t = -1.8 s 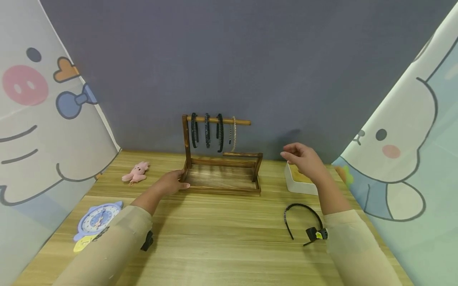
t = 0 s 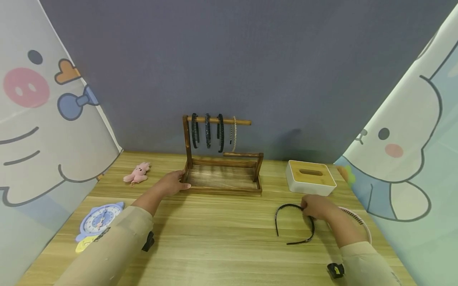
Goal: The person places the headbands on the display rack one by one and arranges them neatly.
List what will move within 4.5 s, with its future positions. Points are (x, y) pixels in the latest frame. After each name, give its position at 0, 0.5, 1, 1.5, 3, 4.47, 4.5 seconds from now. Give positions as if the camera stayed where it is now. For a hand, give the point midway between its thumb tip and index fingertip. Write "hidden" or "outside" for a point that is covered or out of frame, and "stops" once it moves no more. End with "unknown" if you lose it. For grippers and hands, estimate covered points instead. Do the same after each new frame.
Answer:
black headband with blue beads: (300, 207) (285, 200) (282, 192) (279, 185) (241, 159) (260, 133) (260, 133)
right hand: (307, 216) (293, 208) (289, 197) (285, 192) (248, 175) (265, 147) (264, 147)

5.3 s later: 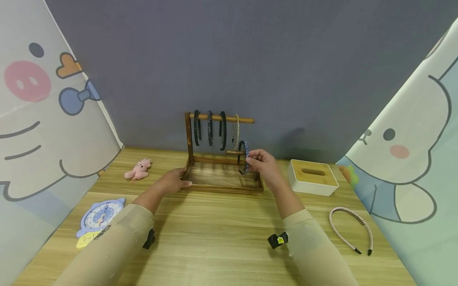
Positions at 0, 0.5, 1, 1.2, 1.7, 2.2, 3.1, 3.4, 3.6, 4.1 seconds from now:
right hand: (247, 158) (244, 161) (244, 162) (246, 163) (261, 165) (290, 172) (343, 193) (355, 203) (361, 212) unknown

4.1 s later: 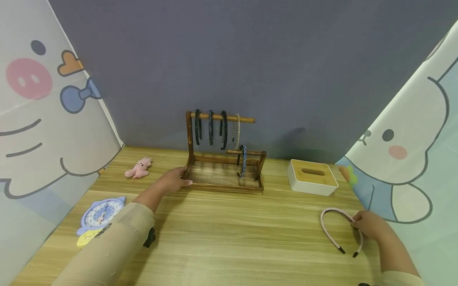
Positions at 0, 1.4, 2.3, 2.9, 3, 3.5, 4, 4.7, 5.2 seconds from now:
pale pink headband: hidden (301, 185) (295, 135) (278, 127) (277, 127) (267, 134) (258, 148) (255, 151) (255, 152)

